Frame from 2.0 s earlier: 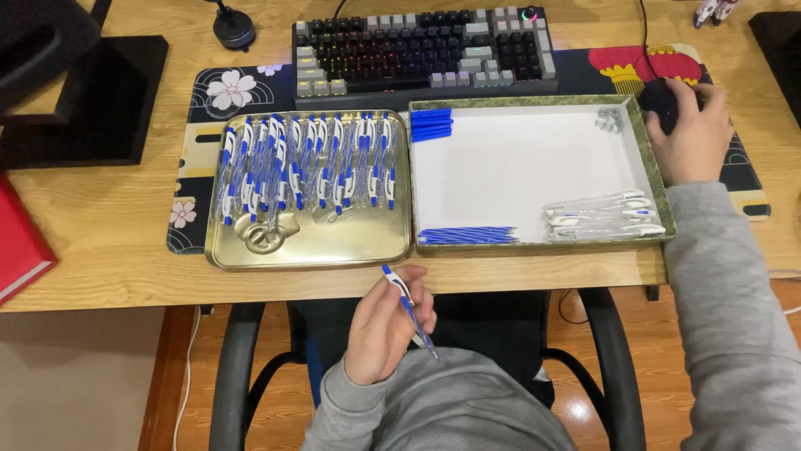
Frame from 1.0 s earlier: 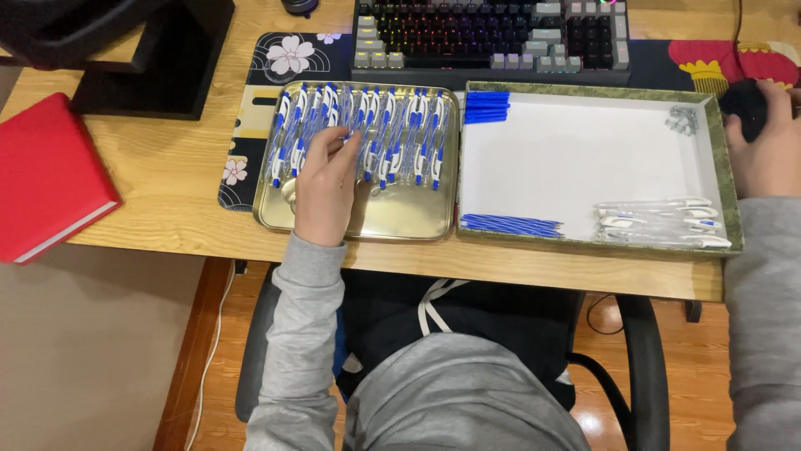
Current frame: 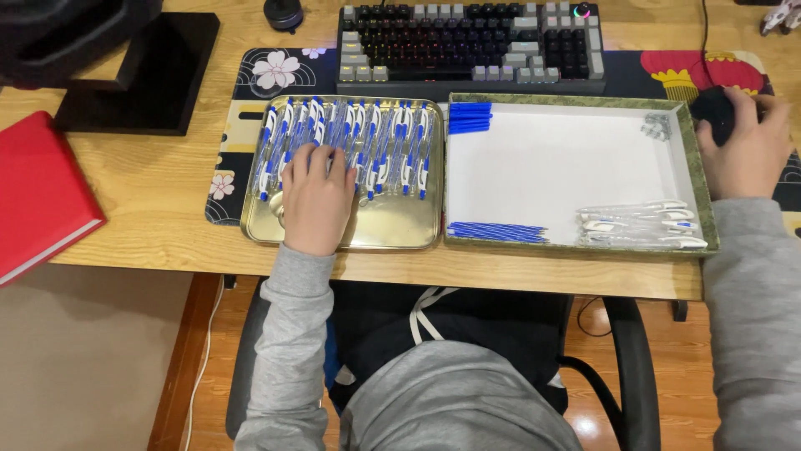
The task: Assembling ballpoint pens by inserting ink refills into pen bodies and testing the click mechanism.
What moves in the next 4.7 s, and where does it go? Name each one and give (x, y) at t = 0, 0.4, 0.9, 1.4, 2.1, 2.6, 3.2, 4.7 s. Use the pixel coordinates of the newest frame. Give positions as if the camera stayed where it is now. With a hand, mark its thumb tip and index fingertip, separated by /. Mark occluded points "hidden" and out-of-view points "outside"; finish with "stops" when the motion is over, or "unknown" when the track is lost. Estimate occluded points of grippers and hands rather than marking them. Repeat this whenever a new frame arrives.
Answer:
clear pen body with white clip: hidden hidden hidden (633, 204) (475, 264) (439, 300) (441, 304) (440, 311)
left hand: (350, 170)/(340, 154) (357, 174)/(341, 154) (422, 250)/(419, 216) (426, 271)/(436, 252) (439, 285)/(439, 271) (424, 291)/(428, 284) (426, 291)/(429, 284) (441, 299)/(441, 294)
right hand: (706, 123)/(730, 88) (701, 127)/(744, 83) (599, 223)/(587, 209) (604, 208)/(589, 194) (554, 203)/(531, 186) (609, 171)/(623, 164) (609, 162)/(638, 143) (659, 161)/(644, 154)

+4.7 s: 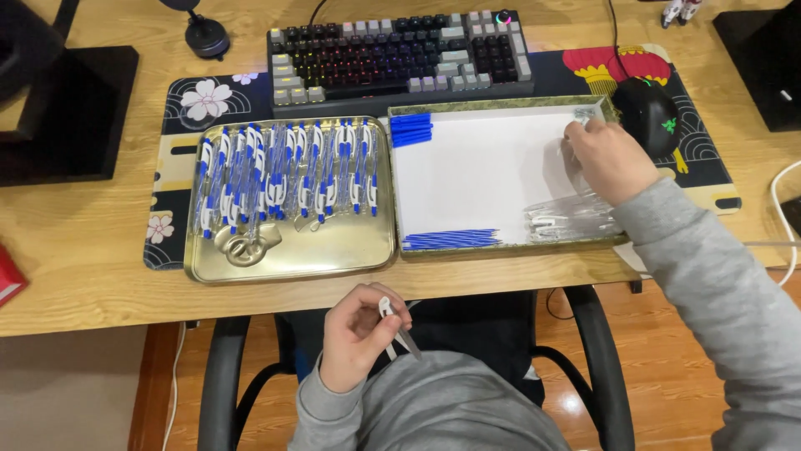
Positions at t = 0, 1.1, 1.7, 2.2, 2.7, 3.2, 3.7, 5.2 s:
clear pen body with white clip: (399, 327) (441, 327) (428, 315) (424, 312) (415, 304) (418, 308) (404, 312) (406, 308)
blue ink refill: hidden hidden hidden (445, 237) (435, 229) (460, 271) (431, 280) hidden
small metal spring: (581, 123) (446, 308) hidden hidden hidden hidden hidden hidden
left hand: (398, 315)/(399, 309) (450, 334)/(456, 312) (437, 320)/(440, 295) (433, 316)/(439, 297) (424, 307)/(433, 286) (429, 308)/(438, 292) (416, 302)/(421, 299) (417, 303)/(425, 295)
right hand: (591, 150)/(577, 144) (457, 307)/(433, 301) (446, 298)/(432, 277) (438, 237)/(440, 237) (448, 233)/(416, 212) (449, 264)/(430, 238) (459, 258)/(461, 240) (587, 82)/(582, 80)

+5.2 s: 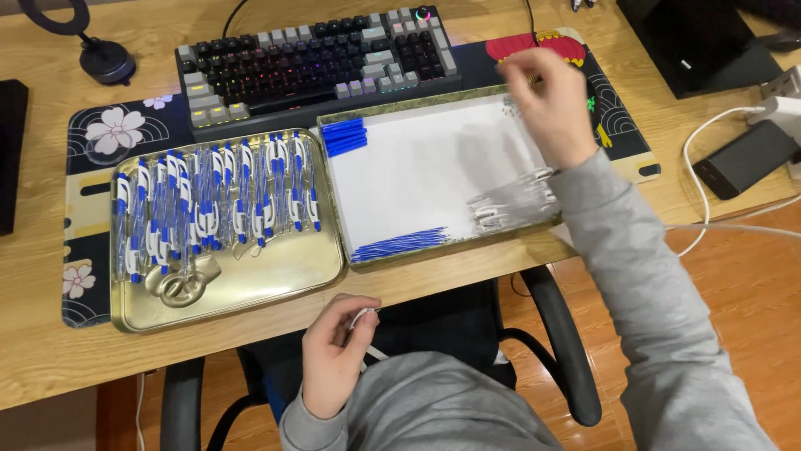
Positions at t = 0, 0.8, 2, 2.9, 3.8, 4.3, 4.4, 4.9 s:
left hand: (371, 314)/(379, 304) (381, 313)/(390, 307) stops
right hand: (506, 69)/(500, 68) (550, 93)/(560, 62) (550, 95)/(558, 62) (548, 95)/(557, 62) (384, 200)/(345, 178) (369, 197)/(342, 160) (368, 196)/(343, 160) (358, 157)/(363, 160)

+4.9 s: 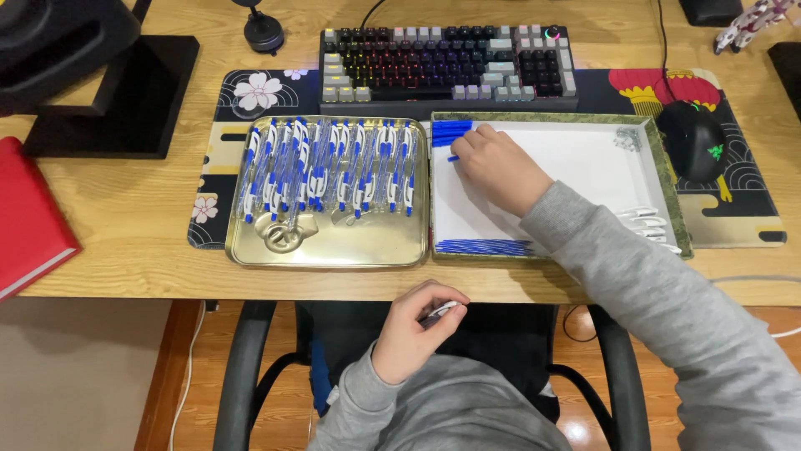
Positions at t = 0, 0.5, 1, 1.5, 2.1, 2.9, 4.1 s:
clear pen body with white clip: (439, 312) (440, 306) (447, 309) (447, 308) (448, 308) (457, 309) (422, 333)
blue pen plunger: (456, 158) (480, 186) (474, 287) (466, 293) (457, 300) (465, 303) hidden
left hand: (461, 307)/(466, 304) (457, 306)/(454, 298) (453, 308)/(455, 301) (457, 313)/(459, 309) (452, 308)/(453, 299) (460, 307)/(463, 302) (394, 287)/(392, 325)
right hand: (462, 158)/(465, 161) (475, 194)/(463, 184) (464, 307)/(463, 298) (463, 311)/(463, 307) (470, 303)/(460, 297) (492, 333)/(453, 291) (667, 127)/(698, 101)

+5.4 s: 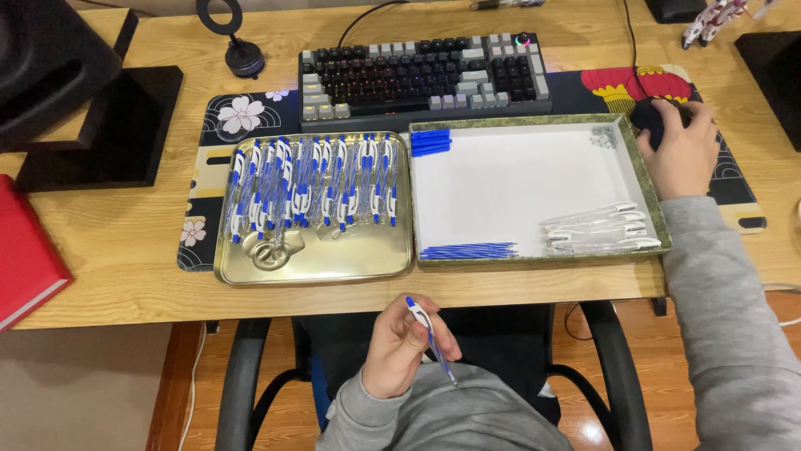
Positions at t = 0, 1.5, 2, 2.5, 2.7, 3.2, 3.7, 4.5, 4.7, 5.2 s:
clear pen body with white clip: (432, 340) (445, 364) (438, 352) (441, 353) (438, 349) (434, 341) (430, 330) (427, 334) (420, 344) (420, 347)
left hand: (422, 326)/(435, 312) (443, 344)/(440, 325) (436, 335)/(438, 302) (437, 343)/(439, 281) (436, 346)/(444, 291) (435, 335)/(442, 327) (424, 314)/(439, 324) (421, 314)/(438, 323) (426, 324)/(427, 344) (404, 301)/(418, 333)

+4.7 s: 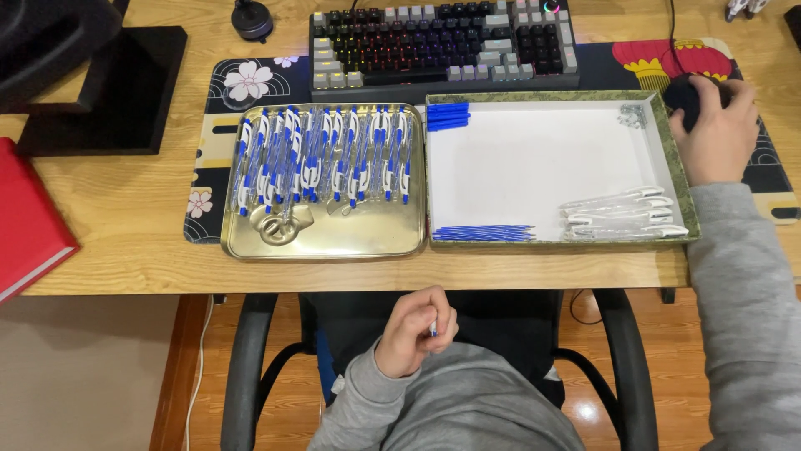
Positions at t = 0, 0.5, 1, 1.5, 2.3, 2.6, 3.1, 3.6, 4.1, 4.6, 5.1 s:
clear pen body with white clip: (433, 330) (432, 333) (432, 331) (396, 237) (342, 94) (333, 123) (321, 124) hidden hidden hidden hidden
left hand: (440, 310)/(439, 330) (417, 285)/(431, 319) (437, 305)/(443, 332) outside (345, 105)/(334, 62) (336, 125)/(338, 111) (314, 150)/(329, 138) (345, 130)/(333, 132) outside outside outside

